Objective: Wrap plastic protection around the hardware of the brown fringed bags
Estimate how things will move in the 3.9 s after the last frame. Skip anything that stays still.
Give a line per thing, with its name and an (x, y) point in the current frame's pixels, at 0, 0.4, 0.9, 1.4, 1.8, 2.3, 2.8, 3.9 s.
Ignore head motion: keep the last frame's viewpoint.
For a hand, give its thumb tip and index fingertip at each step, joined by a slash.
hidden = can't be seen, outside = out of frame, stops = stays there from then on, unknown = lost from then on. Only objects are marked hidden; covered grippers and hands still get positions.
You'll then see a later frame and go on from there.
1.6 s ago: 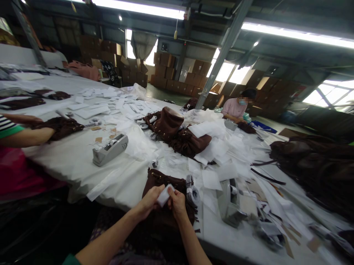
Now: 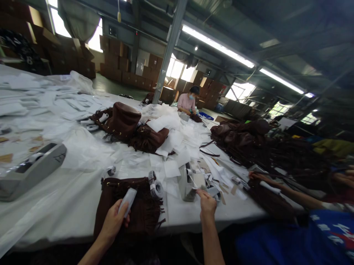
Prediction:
small white plastic wrap: (128, 201) (130, 200) (123, 200) (123, 200) (122, 199) (121, 199) (122, 196) (122, 200)
piece of clear tape: (195, 186) (171, 191) (126, 200) (124, 197) hidden hidden hidden hidden
left hand: (130, 201)/(130, 206) (130, 202)/(130, 206) (125, 201)/(127, 201) (124, 202)/(125, 202) (122, 200)/(126, 200) (118, 199)/(119, 195) (117, 196)/(120, 190) (120, 200)/(123, 196)
right hand: (199, 188)/(198, 190) (199, 201)/(196, 208) (126, 201)/(127, 206) (123, 196)/(130, 206) (124, 199)/(125, 206) (125, 198)/(132, 193) (123, 197)/(129, 193) (129, 187)/(133, 186)

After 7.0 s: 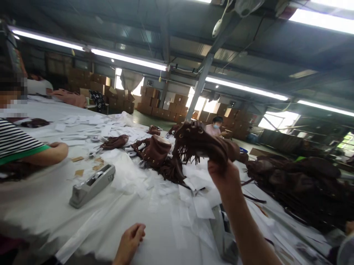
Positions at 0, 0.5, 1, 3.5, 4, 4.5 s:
brown fringed bag: (200, 144) (164, 260) (166, 262) (142, 238) (147, 246) (140, 245)
left hand: (145, 223)/(147, 230) (138, 235)/(147, 240) (147, 237)/(151, 233) (185, 262)/(186, 246) outside/(186, 247) outside

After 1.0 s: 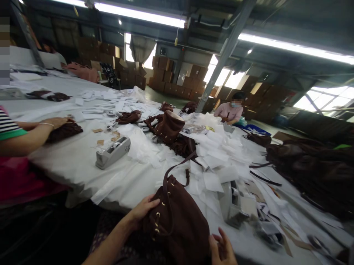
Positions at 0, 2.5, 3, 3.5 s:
brown fringed bag: (180, 221) (158, 199) (162, 205) (156, 204)
left hand: (162, 199)/(166, 197) (195, 221)/(196, 211) (196, 225)/(196, 211) (215, 256)/(215, 231)
right hand: (210, 232)/(215, 227) outside unknown

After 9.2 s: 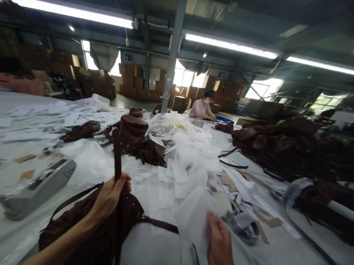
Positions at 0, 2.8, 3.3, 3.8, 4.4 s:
brown fringed bag: (91, 225) outside (53, 251) (92, 217) (107, 215)
left hand: (125, 175)/(129, 178) outside (105, 242)/(109, 252) (145, 171)/(145, 170) (147, 167)/(144, 166)

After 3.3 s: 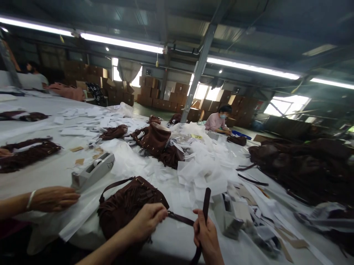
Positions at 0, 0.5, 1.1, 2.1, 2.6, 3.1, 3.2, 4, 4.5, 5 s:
brown fringed bag: (132, 210) (138, 200) (149, 200) (149, 202) (148, 204) (142, 206) (138, 204) hidden hidden (118, 221)
long translucent plastic sleeve: hidden hidden (173, 174) (172, 179) (174, 181) (185, 190) (185, 197) (148, 260) outside hidden
left hand: (167, 209)/(167, 218) (172, 172)/(171, 172) (173, 169)/(170, 168) (173, 175)/(171, 174) (173, 177)/(172, 179) (183, 187)/(179, 191) (180, 209)/(175, 213) (154, 218)/(163, 216) outside unknown
right hand: (198, 210)/(193, 212) (195, 196)/(190, 199) (195, 193)/(191, 198) (195, 194)/(190, 198) (195, 195)/(191, 199) (196, 196)/(192, 200) (196, 196)/(192, 202) unknown

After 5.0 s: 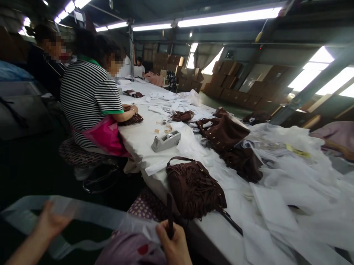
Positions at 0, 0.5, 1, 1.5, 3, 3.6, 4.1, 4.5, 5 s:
brown fringed bag: (195, 190) (193, 187) (194, 185) (194, 184) hidden hidden hidden hidden (200, 180)
long translucent plastic sleeve: (77, 210) (156, 208) (149, 192) (150, 189) hidden hidden hidden (119, 156) (186, 134)
right hand: (158, 223)/(162, 236) (166, 213)/(166, 222) (180, 220)/(171, 225) (166, 220)/(163, 253) unknown

